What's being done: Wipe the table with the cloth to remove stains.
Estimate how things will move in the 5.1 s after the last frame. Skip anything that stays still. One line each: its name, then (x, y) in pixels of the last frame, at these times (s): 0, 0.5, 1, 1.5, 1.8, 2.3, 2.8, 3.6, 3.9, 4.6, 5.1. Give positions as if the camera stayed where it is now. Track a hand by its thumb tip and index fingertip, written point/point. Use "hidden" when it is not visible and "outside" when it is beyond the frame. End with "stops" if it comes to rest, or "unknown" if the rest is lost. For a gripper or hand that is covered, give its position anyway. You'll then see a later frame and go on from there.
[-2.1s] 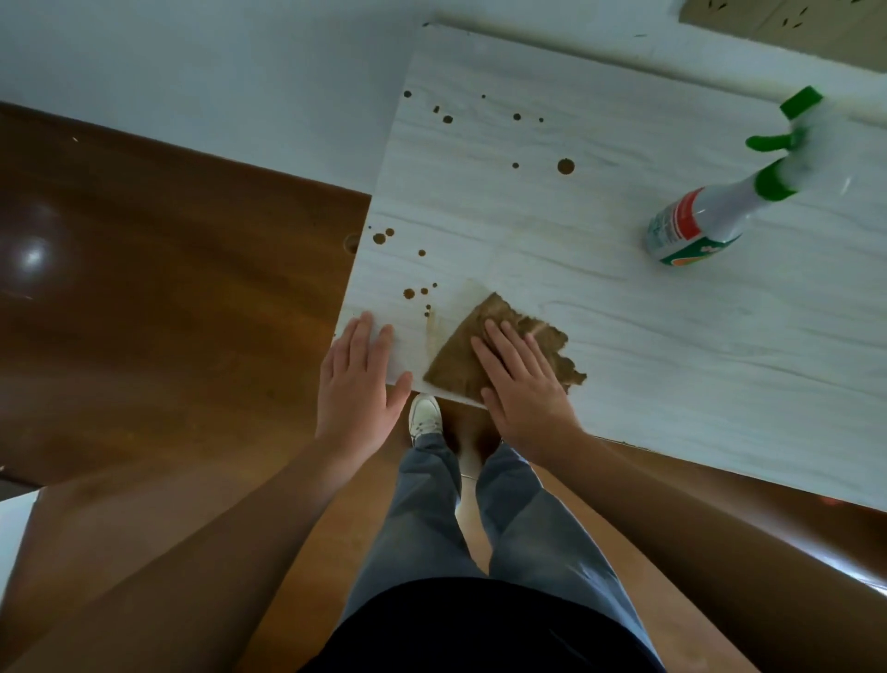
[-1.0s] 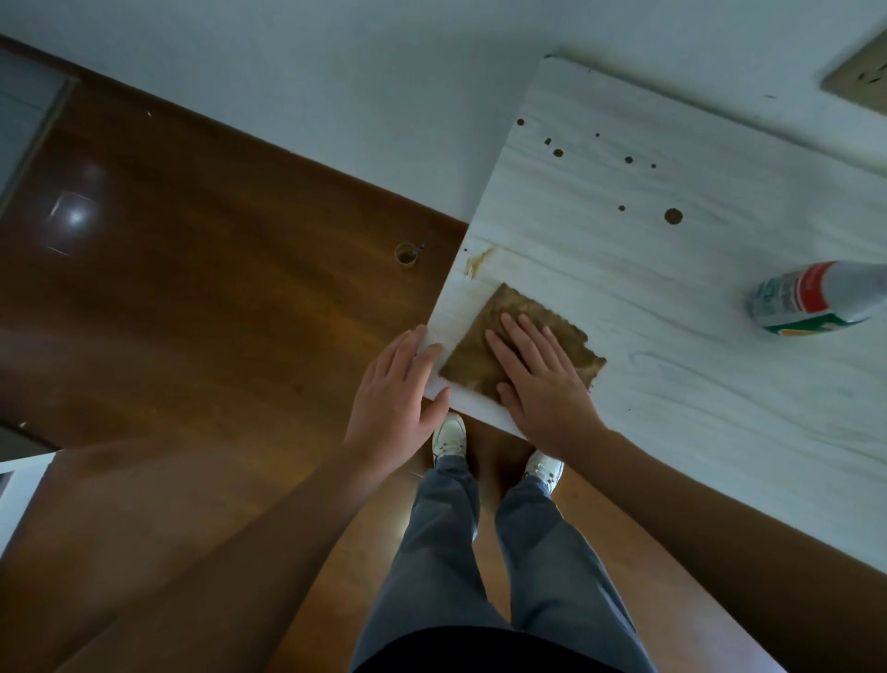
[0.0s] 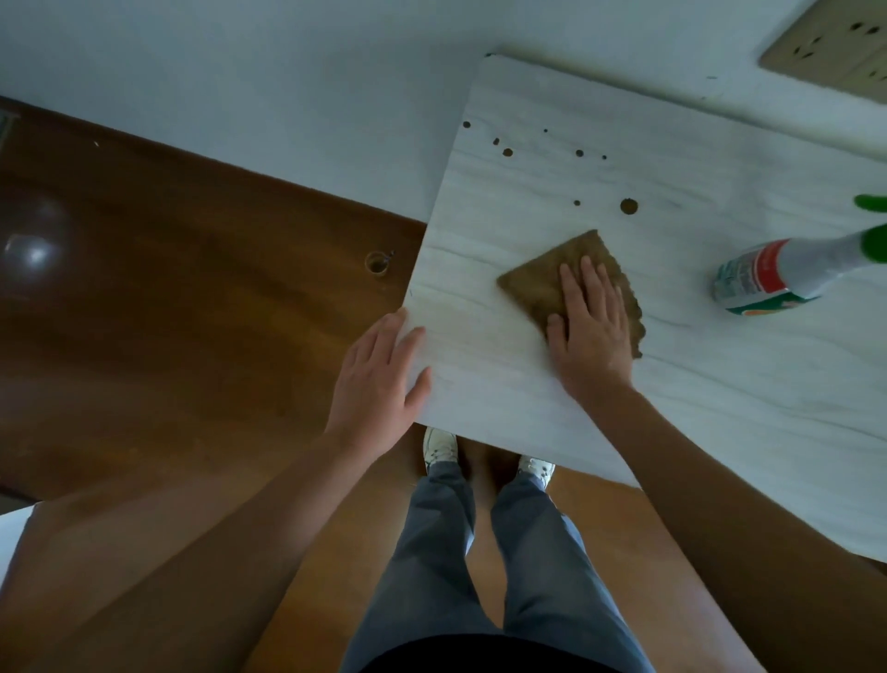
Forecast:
brown cloth: (579, 291) (627, 291) (623, 280) (586, 182) (632, 230) (545, 175) (541, 116) (505, 93) (552, 105) (594, 127) (591, 161)
left hand: (424, 371)/(415, 333) (508, 292)/(497, 257) stops
right hand: (555, 314)/(570, 271) (606, 316)/(620, 274) (612, 299)/(618, 261) (558, 191)/(578, 151) (610, 244)/(622, 201) (527, 194)/(528, 155) (516, 131)/(526, 92) (486, 107)/(491, 67) (534, 122)/(546, 82) (578, 140)/(587, 101) (568, 177)/(574, 138)

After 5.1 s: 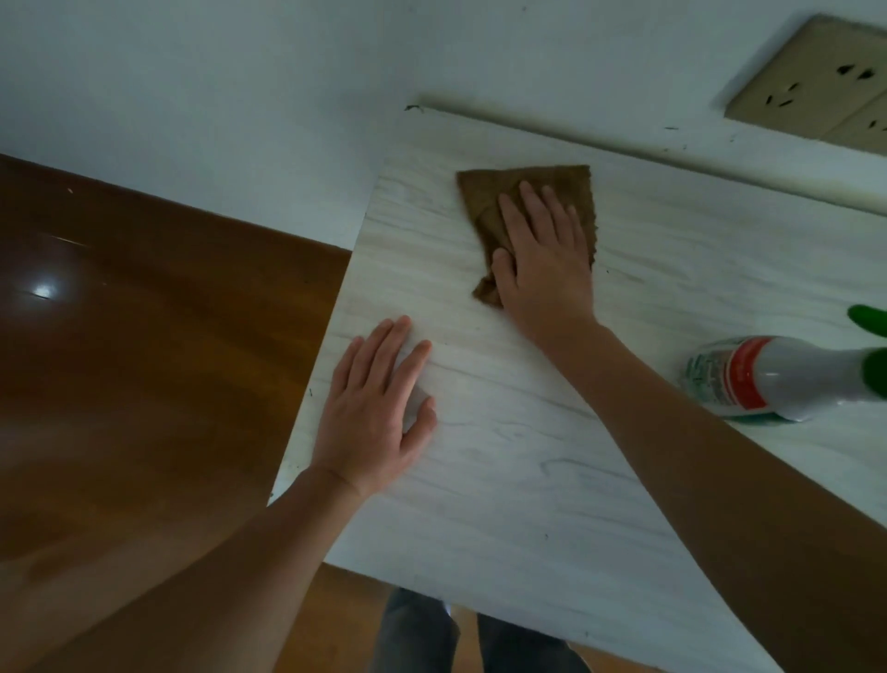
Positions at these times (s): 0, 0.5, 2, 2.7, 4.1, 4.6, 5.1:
brown cloth: (531, 228) (530, 441) (388, 344) (386, 427) (573, 507) (581, 532) (563, 316)
left hand: (428, 394)/(420, 340) (426, 400)/(419, 348) (390, 500)/(390, 446) (324, 530)/(321, 503) (486, 475)/(482, 423) (483, 472)/(480, 421) (481, 470)/(478, 416)
right hand: (503, 248)/(511, 201) (498, 465)/(512, 405) (386, 379)/(364, 329) (370, 474)/(356, 412) (532, 510)/(576, 461) (544, 552)/(564, 489) (534, 328)/(550, 278)

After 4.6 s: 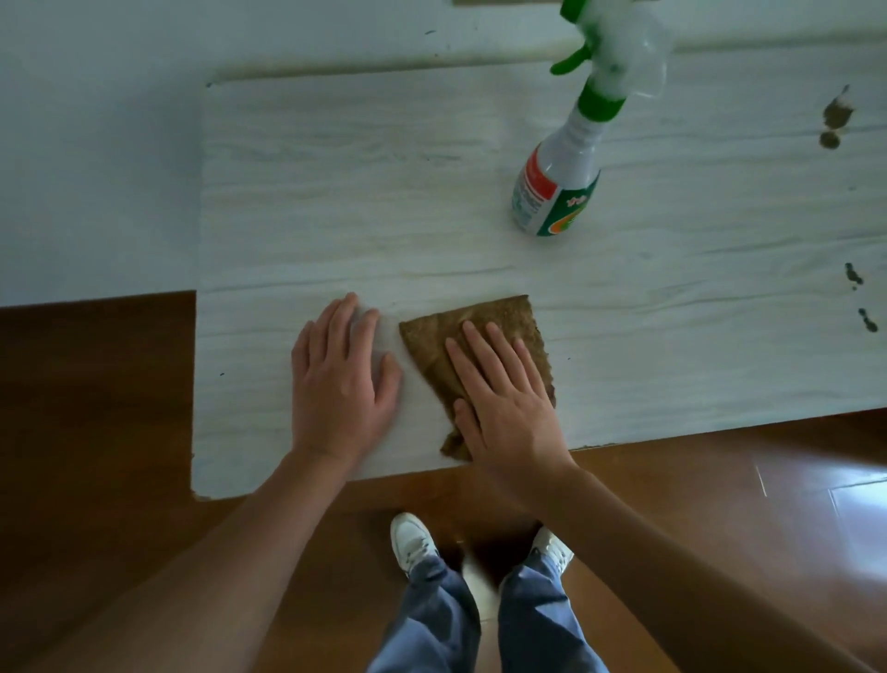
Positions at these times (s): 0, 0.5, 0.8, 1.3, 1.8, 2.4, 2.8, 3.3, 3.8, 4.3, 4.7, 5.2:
brown cloth: (482, 366) (406, 207) (455, 280) (692, 352) (787, 363) (769, 275) (863, 302) (754, 292) (777, 198) (722, 170) (624, 96) (632, 143)
left hand: (384, 353)/(367, 314) (383, 354)/(365, 313) (382, 354)/(365, 313) (385, 357)/(366, 319) (649, 337)/(620, 298) (669, 316)/(650, 273) (665, 316)/(646, 273) (662, 316)/(644, 272) (658, 316)/(641, 273) stops
right hand: (460, 397)/(456, 339) (385, 225)/(383, 182) (439, 304)/(437, 255) (668, 366)/(677, 319) (761, 376)/(768, 330) (737, 285)/(745, 240) (837, 313)/(843, 273) (730, 318)/(728, 273) (740, 211)/(761, 174) (703, 192)/(699, 148) (600, 115)/(595, 77) (602, 202)/(586, 125)

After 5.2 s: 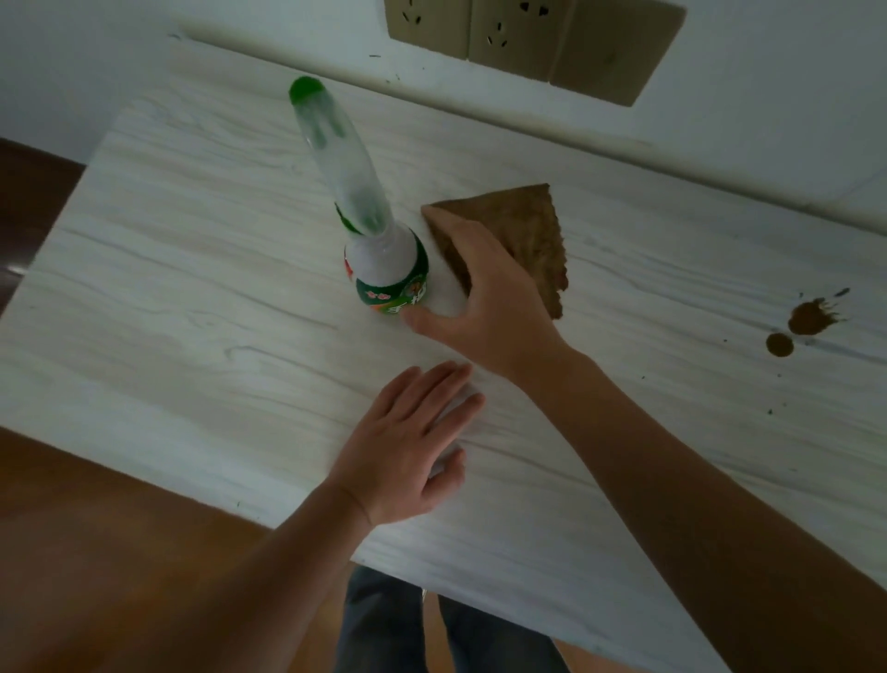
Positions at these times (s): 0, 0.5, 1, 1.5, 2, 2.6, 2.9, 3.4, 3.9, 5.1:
brown cloth: (513, 247) (513, 247) (513, 247) (561, 226) (525, 285) (588, 532) (746, 497) (862, 460) (765, 329) outside
white and green spray bottle: (381, 254) (366, 131) (356, 115) stops
left hand: (459, 446)/(470, 392) (462, 449)/(473, 394) (461, 448)/(471, 394) (457, 448)/(470, 394) (459, 446)/(471, 393) (459, 448)/(470, 396) (542, 400)/(542, 347) (614, 367)/(617, 315) stops
right hand: (406, 307)/(431, 219) (331, 173)/(370, 107) (404, 191)/(419, 141) (539, 240)/(551, 199) (514, 312)/(497, 272) (561, 540)/(575, 484) (707, 493)/(742, 456) (809, 453)/(856, 424) (714, 347)/(730, 302) (875, 308)/outside

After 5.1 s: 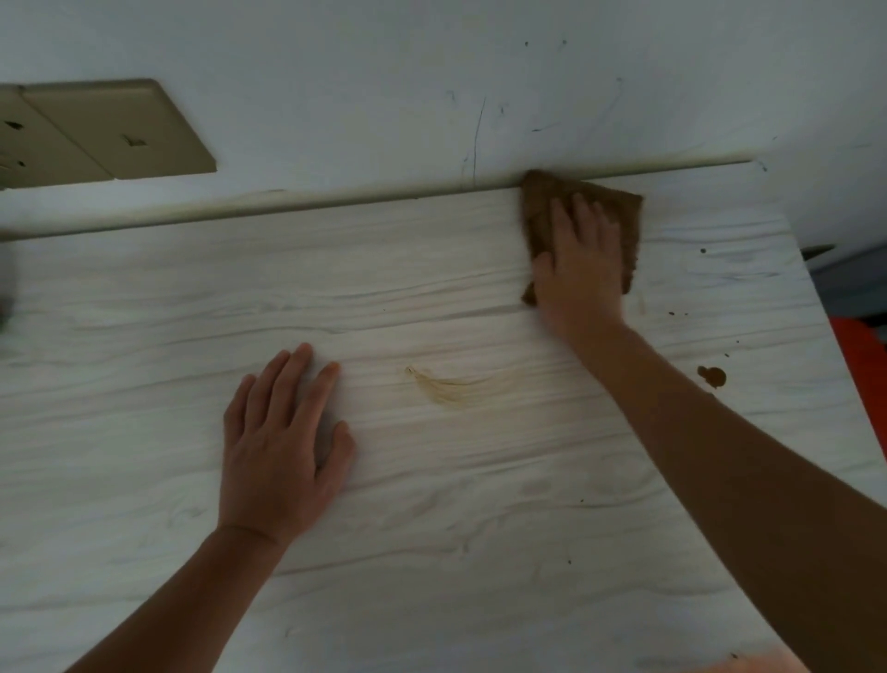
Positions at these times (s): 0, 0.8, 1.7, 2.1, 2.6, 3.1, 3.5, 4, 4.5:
brown cloth: (579, 236) (453, 269) (430, 359) (433, 493) (433, 434) (312, 529) (468, 340) (284, 641) (536, 567)
left hand: (338, 422)/(324, 364) (337, 422)/(322, 363) (339, 420)/(321, 361) (334, 421)/(319, 366) (184, 535)/(176, 469) (187, 531)/(177, 463) (186, 529)/(176, 464) (182, 533)/(175, 467) (181, 541)/(175, 472)
right hand: (544, 253)/(559, 210) (431, 303)/(426, 253) (425, 400)/(394, 351) (398, 534)/(389, 465) (401, 460)/(413, 392) (277, 580)/(276, 503) (440, 367)/(461, 312) outside/(255, 604) (505, 593)/(526, 517)

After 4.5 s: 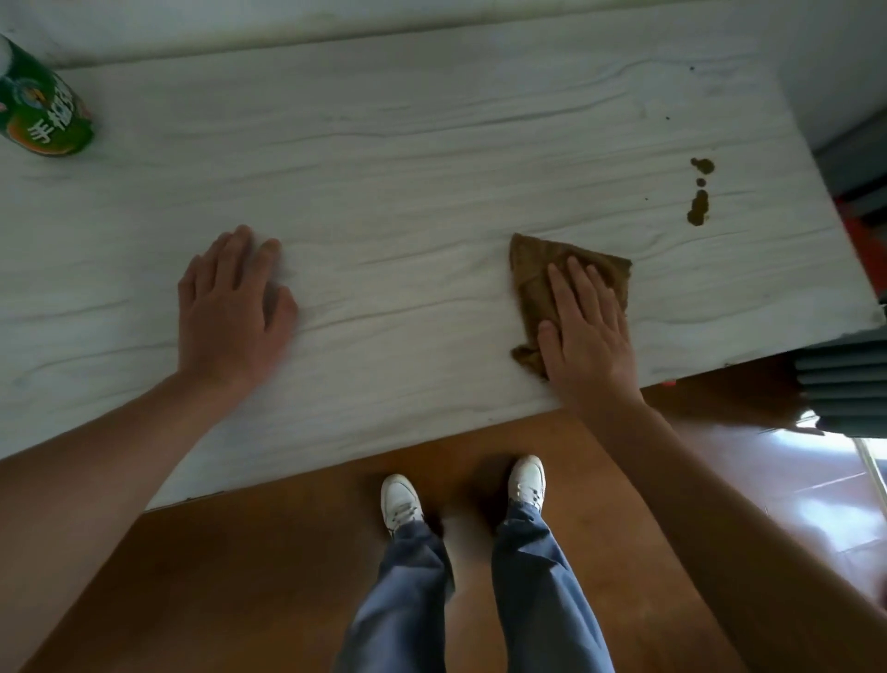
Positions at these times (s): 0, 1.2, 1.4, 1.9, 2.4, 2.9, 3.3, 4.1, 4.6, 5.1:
brown cloth: (570, 301) (710, 170) (622, 180) (711, 124) (652, 119) (634, 117) (727, 24) (605, 57) (613, 61) (632, 236)
left hand: (281, 292)/(266, 247) (563, 245)/(534, 206) (563, 245)/(533, 204) (559, 246)/(531, 207) stops
right hand: (546, 320)/(558, 270) (680, 181)/(701, 142) (599, 203)/(601, 160) (691, 134)/(695, 98) (649, 138)/(636, 105) (623, 140)/(604, 104) (704, 36)/(717, 10) (587, 76)/(578, 48) (597, 83)/(590, 49) (619, 267)/(601, 221)

